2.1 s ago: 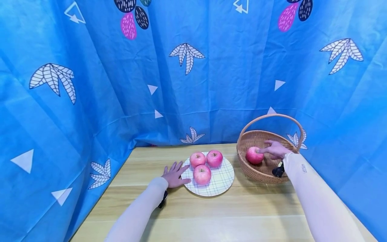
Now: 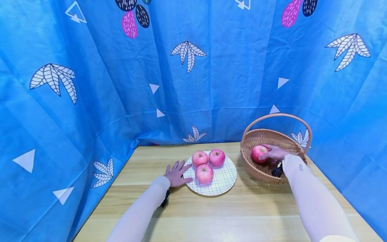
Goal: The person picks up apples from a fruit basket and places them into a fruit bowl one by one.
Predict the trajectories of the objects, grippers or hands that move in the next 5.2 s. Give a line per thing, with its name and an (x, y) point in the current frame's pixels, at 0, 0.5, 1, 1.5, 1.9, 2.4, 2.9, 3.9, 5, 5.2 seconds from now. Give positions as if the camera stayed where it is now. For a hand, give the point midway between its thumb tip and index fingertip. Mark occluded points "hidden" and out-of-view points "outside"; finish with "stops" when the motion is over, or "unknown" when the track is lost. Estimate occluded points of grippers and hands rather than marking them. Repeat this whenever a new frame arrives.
red apple: (260, 154) (261, 155) (261, 155) (262, 153) (263, 152) (264, 149) (266, 148) (262, 150) (238, 158) (233, 159)
right hand: (259, 152) (259, 153) (259, 152) (260, 151) (261, 150) (262, 147) (265, 146) (260, 149) (235, 156) (231, 157)

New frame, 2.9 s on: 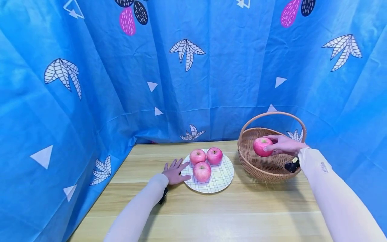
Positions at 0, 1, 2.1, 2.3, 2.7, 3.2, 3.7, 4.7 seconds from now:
red apple: (263, 147) (260, 149) (236, 156) (232, 157) (226, 161) (221, 165) stops
right hand: (262, 145) (258, 148) (234, 154) (229, 155) (222, 160) (217, 163) stops

